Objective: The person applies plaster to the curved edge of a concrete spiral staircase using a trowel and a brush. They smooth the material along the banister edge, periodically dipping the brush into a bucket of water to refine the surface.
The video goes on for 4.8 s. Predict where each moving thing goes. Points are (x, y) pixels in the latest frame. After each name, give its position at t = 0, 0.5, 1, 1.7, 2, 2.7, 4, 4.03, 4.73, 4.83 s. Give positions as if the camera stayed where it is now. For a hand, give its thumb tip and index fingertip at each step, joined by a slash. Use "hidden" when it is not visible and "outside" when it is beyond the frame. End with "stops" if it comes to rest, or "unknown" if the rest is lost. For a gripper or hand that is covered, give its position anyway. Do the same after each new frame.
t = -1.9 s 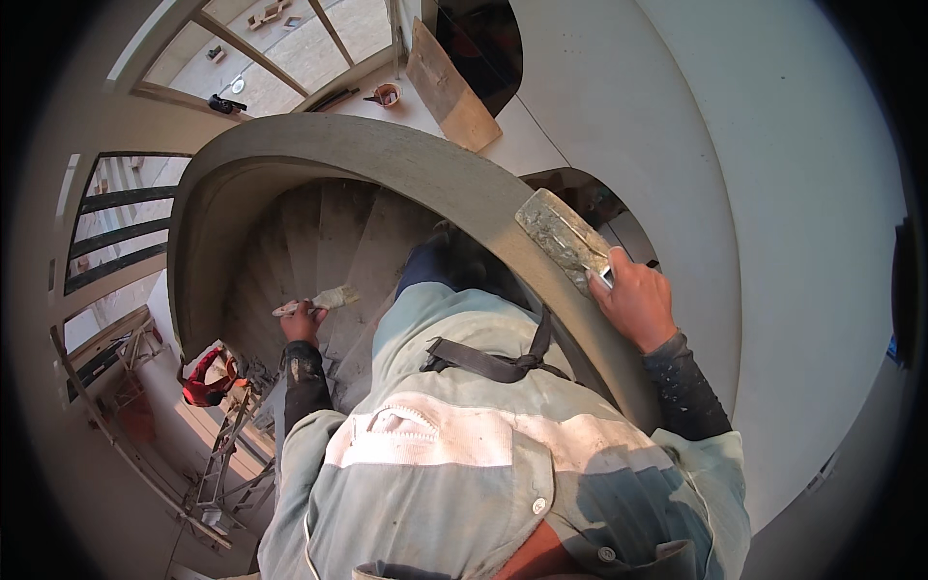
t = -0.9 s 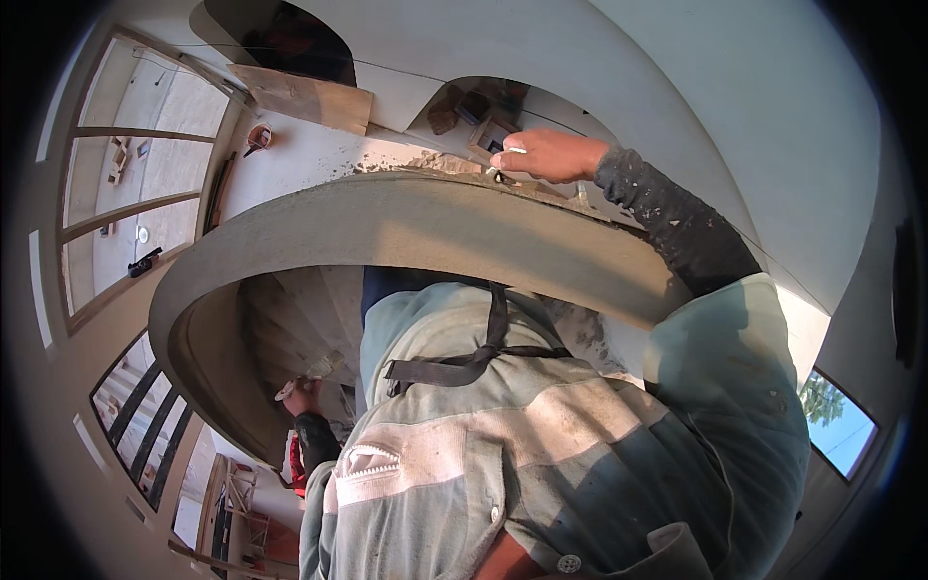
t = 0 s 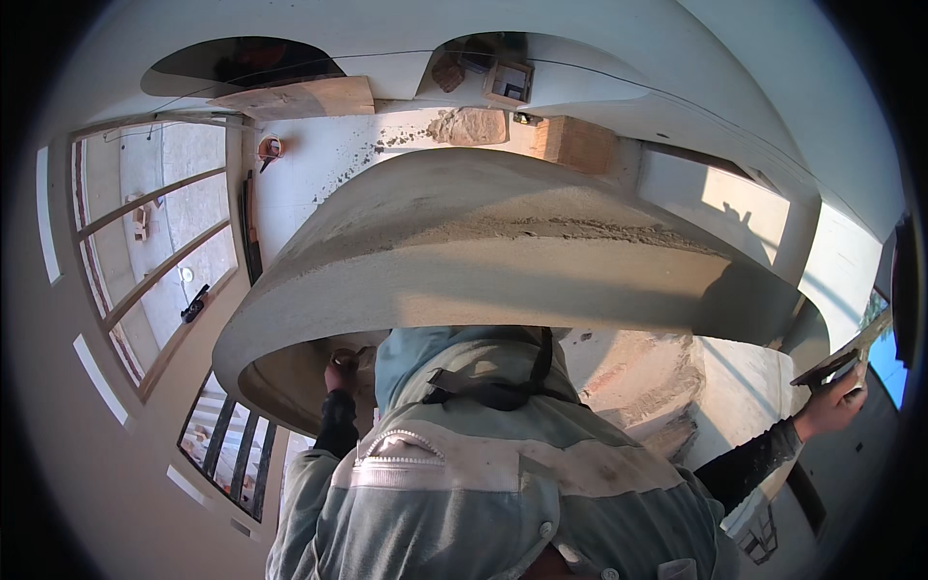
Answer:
rectangular steel plastering trowel: (844, 357) (733, 419) (531, 440) (534, 431) (676, 401) (643, 266) (662, 246) (645, 240) (722, 254) (687, 244)
wide wooden-handled paintbrush: (352, 357) (381, 303) (547, 268) (560, 280) (680, 384) (407, 276) (455, 198) (434, 196) (642, 214) (554, 200)
left hand: (353, 360)/(349, 356) (389, 328)/(389, 316) (534, 278)/(543, 271) (563, 286)/(558, 276) (671, 379)/(671, 361) (337, 302)/(352, 277) (418, 141)/(413, 159) (388, 140)/(385, 157) (617, 149)/(597, 159) (535, 137)/(513, 149)
right hand: (856, 370)/(849, 369) (733, 431)/(724, 429) (536, 444)/(531, 453) (542, 436)/(539, 442) (671, 417)/(668, 414) (676, 300)/(701, 279) (669, 222)/(678, 226) (647, 217)/(658, 219) (721, 239)/(731, 246) (686, 226)/(695, 227)

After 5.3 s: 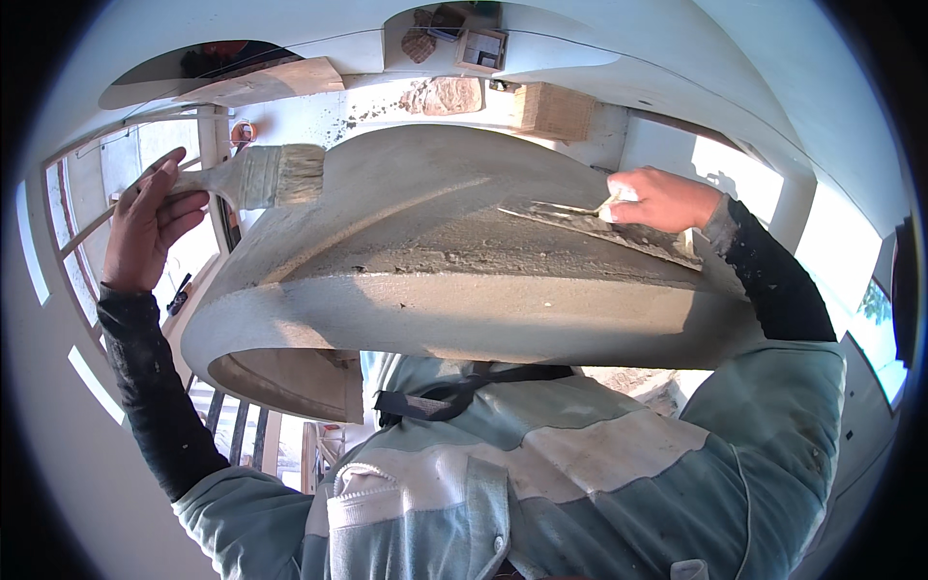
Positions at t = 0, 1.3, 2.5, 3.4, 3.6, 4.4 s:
rectangular steel plastering trowel: (602, 231) (490, 216) (554, 229) (407, 249) (591, 240) (673, 251)
wide wooden-handled paintbrush: (241, 177) (202, 207) (149, 289) (169, 282) (178, 287) (472, 186)
left hand: (169, 161)/(187, 152) (136, 209)/(149, 196) (87, 291)/(97, 259) (95, 329)/(99, 293) (107, 333)/(110, 301) (400, 125)/(404, 133)
right hand: (600, 213)/(620, 208) (474, 198)/(506, 182) (539, 211)/(560, 196) (404, 236)/(430, 205) (594, 230)/(609, 212) (670, 236)/(682, 230)

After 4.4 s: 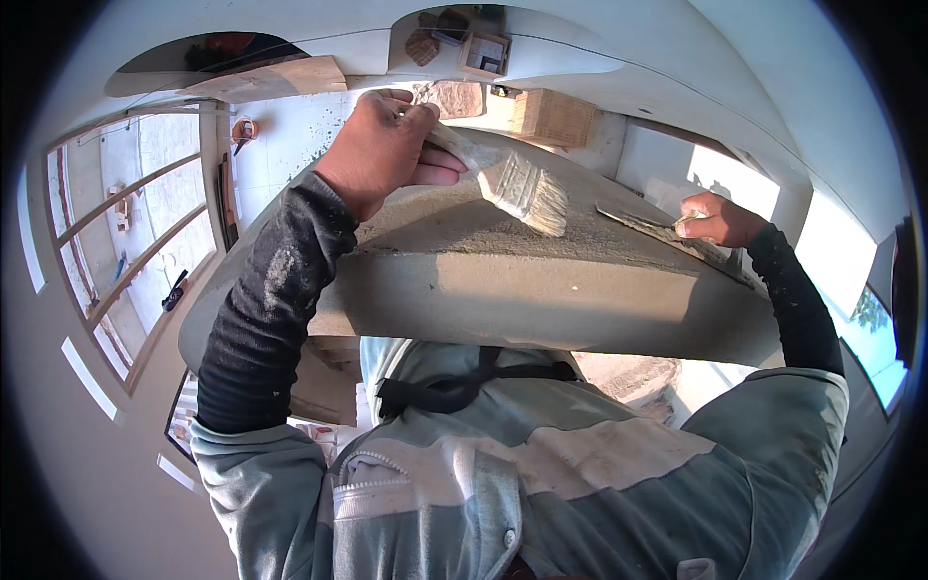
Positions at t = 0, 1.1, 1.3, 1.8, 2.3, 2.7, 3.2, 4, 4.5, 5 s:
rectangular steel plastering trowel: (677, 242) (611, 202) (548, 203) (565, 209) (572, 216) (567, 239) (524, 245) (296, 237) (611, 229) (358, 239)
wide wooden-handled paintbrush: (493, 171) (518, 184) (319, 186) (231, 167) (225, 179) (217, 194) (257, 171) (151, 213) (285, 157) (199, 151)
left hand: (427, 108)/(426, 119) (457, 122)/(453, 141) (282, 129)/(275, 139) (153, 149)/(159, 148) (143, 182)/(150, 173) (139, 199)/(146, 186) (166, 172)/(175, 162) (108, 205)/(106, 204) (189, 130)/(196, 119) (120, 189)/(129, 164)
right hand: (675, 228)/(684, 223) (580, 177)/(596, 181) (531, 180)/(553, 182) (545, 192)/(568, 183) (554, 198)/(574, 185) (584, 230)/(598, 214) (550, 228)/(566, 211) (268, 238)/(310, 212) (622, 225)/(639, 212) (335, 240)/(354, 200)

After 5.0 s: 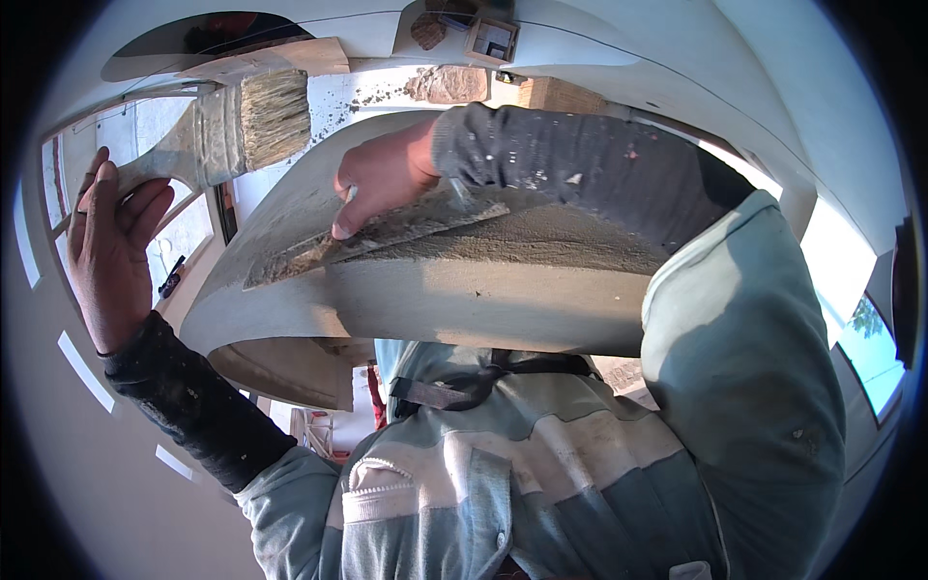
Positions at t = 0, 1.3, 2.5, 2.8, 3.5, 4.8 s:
rectangular steel plastering trowel: (374, 236) (416, 230) (607, 238) (491, 227) (584, 227) (400, 230)
wide wooden-handled paintbrush: (200, 145) (197, 152) (163, 244) (164, 258) (183, 228) (190, 223)
left hand: (113, 190)/(122, 162) (89, 227)/(97, 189) (105, 310)/(108, 282) (103, 322)/(104, 292) (103, 286)/(108, 257) (138, 222)/(151, 223)
right hand: (351, 239)/(367, 194) (389, 222)/(429, 194) (627, 238)/(638, 219) (491, 215)/(518, 192) (593, 218)/(610, 197) (362, 231)/(424, 196)

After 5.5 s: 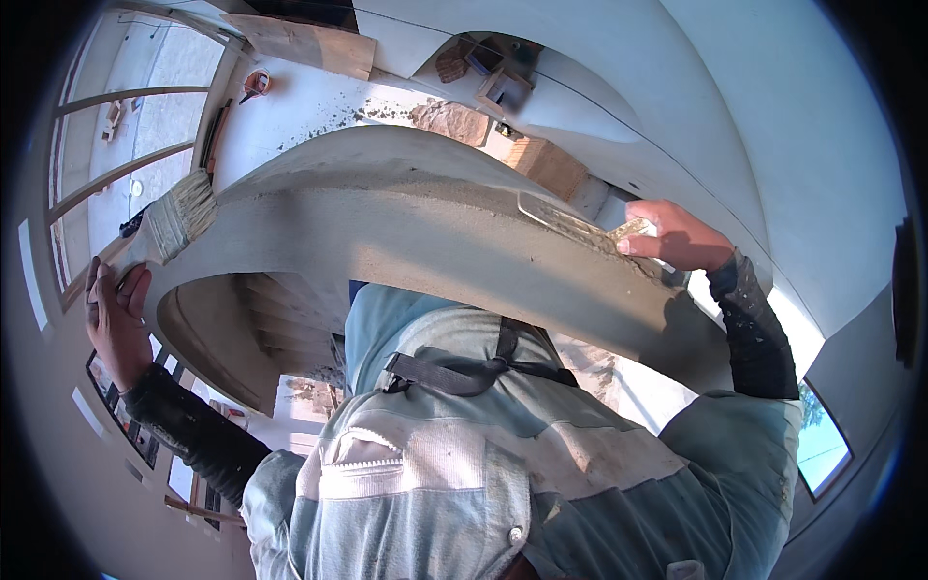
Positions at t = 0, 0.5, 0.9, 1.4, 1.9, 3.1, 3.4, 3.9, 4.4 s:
rectangular steel plastering trowel: (599, 236) (450, 180) (692, 291) (725, 465) (616, 422) (454, 192) (250, 213) (624, 267) (360, 206)
wide wooden-handled paintbrush: (160, 235) (165, 259) (163, 191) (229, 100) (643, 370) (277, 362) (241, 358) (382, 279) (194, 244)
left hand: (103, 273)/(107, 256) (112, 304)/(114, 288) (91, 239)/(98, 214) (105, 160)/(129, 122) (586, 383)/(617, 328) (259, 388)/(258, 370) (224, 403)/(220, 381) (302, 266)/(322, 239) (168, 271)/(175, 255)
right hand: (620, 244)/(637, 236) (427, 166)/(463, 167) (701, 288)/(717, 299) (719, 486)/(727, 468) (612, 423)/(617, 425) (489, 210)/(528, 191) (243, 223)/(252, 198) (641, 297)/(666, 285) (398, 220)/(426, 194)

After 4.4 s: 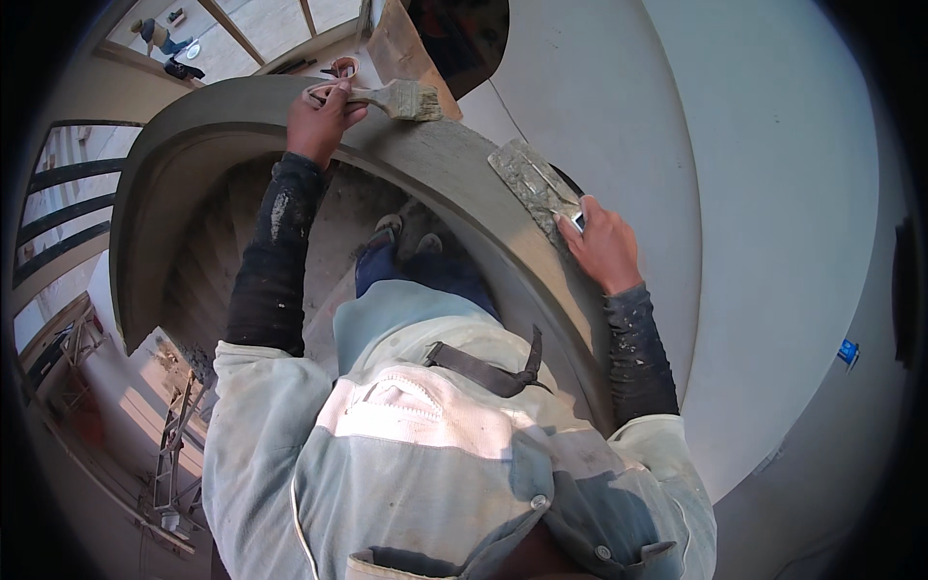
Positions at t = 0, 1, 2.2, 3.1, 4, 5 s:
rectangular steel plastering trowel: (539, 196) (500, 163) (456, 126) (373, 76) (405, 92) (587, 225)
wide wooden-handled paintbrush: (383, 99) (286, 310) (301, 336) (305, 336) (297, 346) (279, 306)
left hand: (343, 86)/(349, 87) (257, 323)/(258, 320) (283, 353)/(285, 351) (285, 352)/(288, 350) (275, 362)/(277, 361) (261, 319)/(259, 318)
right hand: (562, 219)/(585, 218) (498, 139)/(508, 155) (458, 126)/(483, 122) (377, 81)/(404, 74) (401, 73)/(411, 86) (595, 208)/(609, 224)

